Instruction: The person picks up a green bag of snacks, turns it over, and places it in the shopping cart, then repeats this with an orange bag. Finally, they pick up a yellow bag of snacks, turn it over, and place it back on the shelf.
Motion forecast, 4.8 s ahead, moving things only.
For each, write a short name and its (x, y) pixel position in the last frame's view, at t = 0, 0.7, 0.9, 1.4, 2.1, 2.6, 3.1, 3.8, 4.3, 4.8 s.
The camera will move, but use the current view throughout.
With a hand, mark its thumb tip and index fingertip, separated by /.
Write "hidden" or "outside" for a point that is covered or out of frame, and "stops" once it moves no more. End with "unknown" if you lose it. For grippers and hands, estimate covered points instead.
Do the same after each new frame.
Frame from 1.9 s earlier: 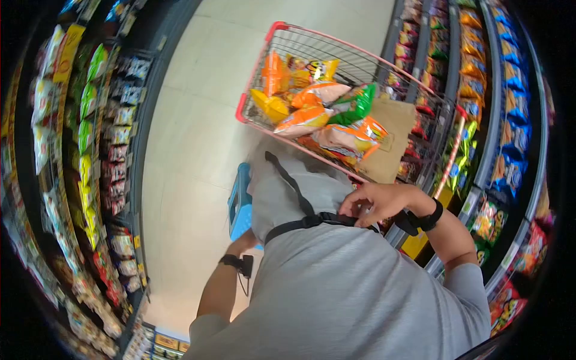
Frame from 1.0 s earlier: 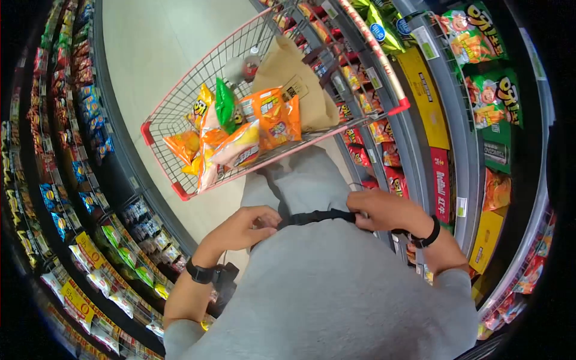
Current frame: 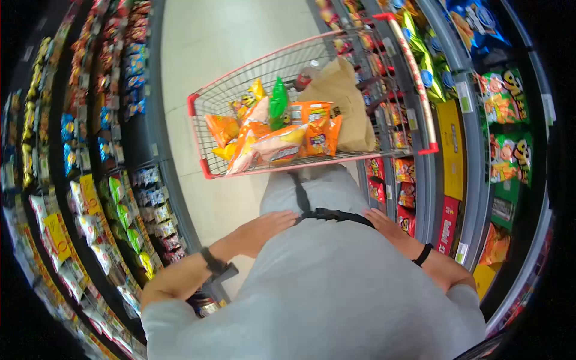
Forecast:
green potato snack bag: (510, 158) (510, 158) (510, 158) (508, 165) (516, 199) (319, 144) (276, 143) (296, 130) (256, 112) (264, 125)
left hand: (280, 251)/(294, 221) (271, 212)/(283, 190) (358, 185)/(368, 142) unknown
right hand: (369, 237)/(362, 216) (442, 185)/(440, 178) (516, 181)/(517, 178) (530, 193)/(533, 193) (523, 237)/(527, 234) (366, 130)/(367, 123) (283, 139)/(287, 128) (308, 129)/(306, 122) (274, 132)/(281, 101) (269, 120)/(268, 124)

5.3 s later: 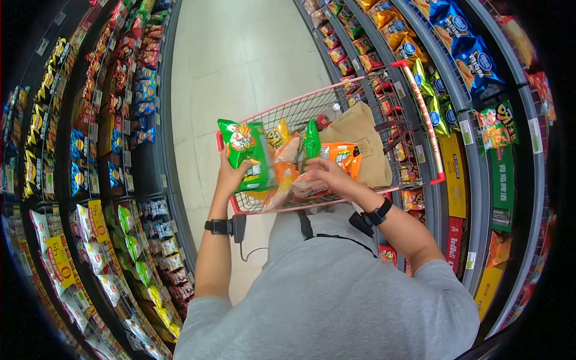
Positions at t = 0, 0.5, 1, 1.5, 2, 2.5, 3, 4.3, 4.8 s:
green potato snack bag: (247, 157) (262, 157) (283, 140) (264, 161) stops
green potato snack bag: (497, 125) (497, 125) (497, 125) (502, 123) (410, 159) (359, 177) (322, 163) (362, 167) (355, 157)
left hand: (249, 162)/(233, 144) (275, 171)/(264, 151) (292, 161)/(292, 150) (329, 176)/(329, 166) (411, 187)/(405, 138) (370, 162)/(361, 150) (337, 175)/(321, 146) (393, 178)/(383, 169) (331, 169)/(325, 159)
right hand: (310, 172)/(308, 163) (391, 178)/(385, 173) (504, 149)/(510, 154) (507, 135)/(512, 134) (443, 174)/(451, 151) (391, 175)/(379, 163) (353, 182)/(352, 156) (406, 185)/(401, 166) (378, 162)/(373, 162)

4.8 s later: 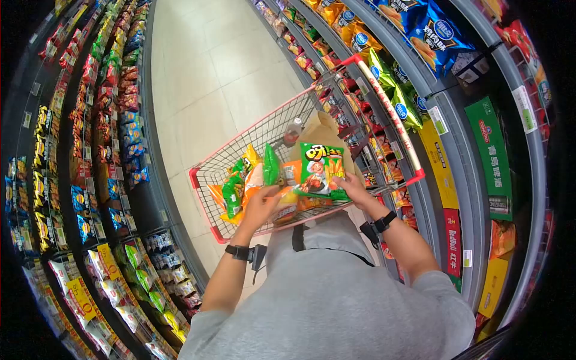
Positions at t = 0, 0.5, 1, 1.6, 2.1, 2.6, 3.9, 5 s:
green potato snack bag: (322, 170) (302, 145) stops
orange and white chip bag: (283, 202) (284, 203) (351, 223) (439, 258) (428, 268) (428, 295) (438, 315) (463, 312)
left hand: (280, 197)/(276, 187) (267, 209)/(269, 207) (335, 220)/(338, 216) (448, 255)/(451, 233) (423, 269)/(428, 251) (431, 292)/(438, 278) (443, 308)/(442, 302) (451, 329)/(467, 309)
right hand: (335, 178)/(334, 176) (338, 191)/(339, 181) (347, 251)/(366, 211) (436, 268)/(443, 250) (434, 283)/(440, 270) (425, 312)/(430, 302) (438, 333)/(442, 322) (446, 340)/(459, 329)

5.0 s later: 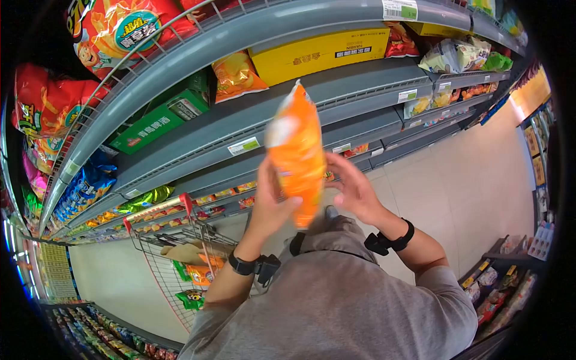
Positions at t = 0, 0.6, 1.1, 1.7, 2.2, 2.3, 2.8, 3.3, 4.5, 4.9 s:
orange and white chip bag: (297, 155) (299, 176) (305, 176) (317, 181) (316, 180) (318, 171) (324, 135) (427, 75) (395, 51) (395, 51)
left hand: (303, 194)/(281, 156) (295, 200)/(280, 169) (298, 194)/(288, 172) (296, 175)/(304, 170) (298, 181)/(298, 167) (302, 184)/(293, 163) (340, 178)/(316, 141) (407, 110)/(398, 72) (362, 121)/(363, 106) (255, 242)/(253, 240)
right hand: (333, 199)/(329, 156) (316, 184)/(316, 165) (326, 188)/(320, 163) (337, 170)/(322, 174) (337, 172)/(323, 170) (340, 173)/(331, 162) (363, 202)/(363, 153) (444, 99)/(444, 79) (425, 99)/(424, 96) (312, 160)/(309, 159)

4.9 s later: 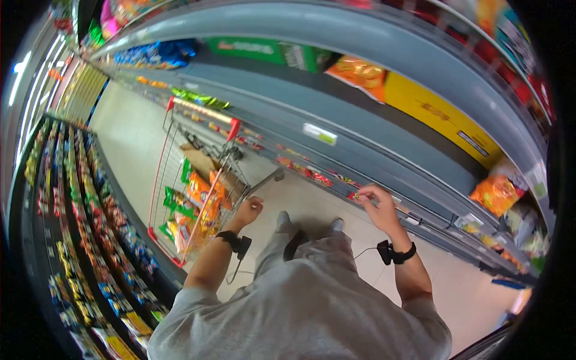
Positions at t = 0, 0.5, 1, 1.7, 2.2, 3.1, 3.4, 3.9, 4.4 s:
green potato snack bag: (179, 203) (179, 203) (181, 203) (150, 191) (169, 188) (201, 184) (198, 183) stops
left hand: (261, 207)/(262, 203) (198, 203)/(196, 199) (169, 201)/(171, 206) (121, 189)/(126, 186) (136, 169)/(142, 166) (173, 175)/(183, 170) (172, 179)/(179, 168) (174, 183)/(176, 167) (172, 175)/(178, 166)
right hand: (362, 198)/(361, 195) (233, 203)/(231, 199) (96, 230)/(91, 227) (87, 237)/(75, 236) (154, 187)/(169, 165) (185, 180)/(194, 176) (182, 183)/(192, 173) (190, 175)/(199, 166) (182, 187)/(194, 172)

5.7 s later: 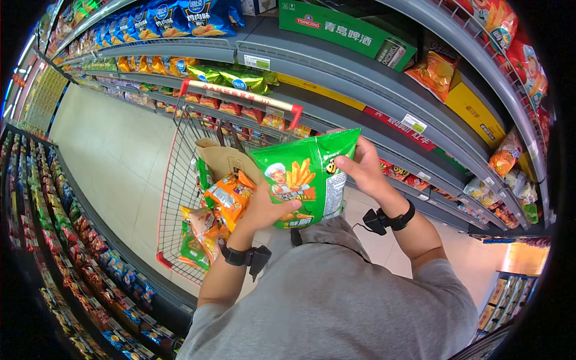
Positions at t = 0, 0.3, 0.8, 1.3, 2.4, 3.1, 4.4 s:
green potato snack bag: (304, 178) (305, 180) (315, 162) (335, 146) (312, 43) (266, 14) (276, 21)
left hand: (299, 200)/(290, 173) (299, 201)/(292, 173) (309, 164)/(301, 152) (343, 151)/(323, 138) (323, 63)/(296, 33) (257, 0)/outside (237, 217)/(225, 213)
right hand: (334, 160)/(332, 135) (336, 160)/(332, 137) (336, 154)/(325, 153) (362, 140)/(349, 134) (336, 58)/(345, 40) (289, 23)/(295, 10) (296, 158)/(306, 169)

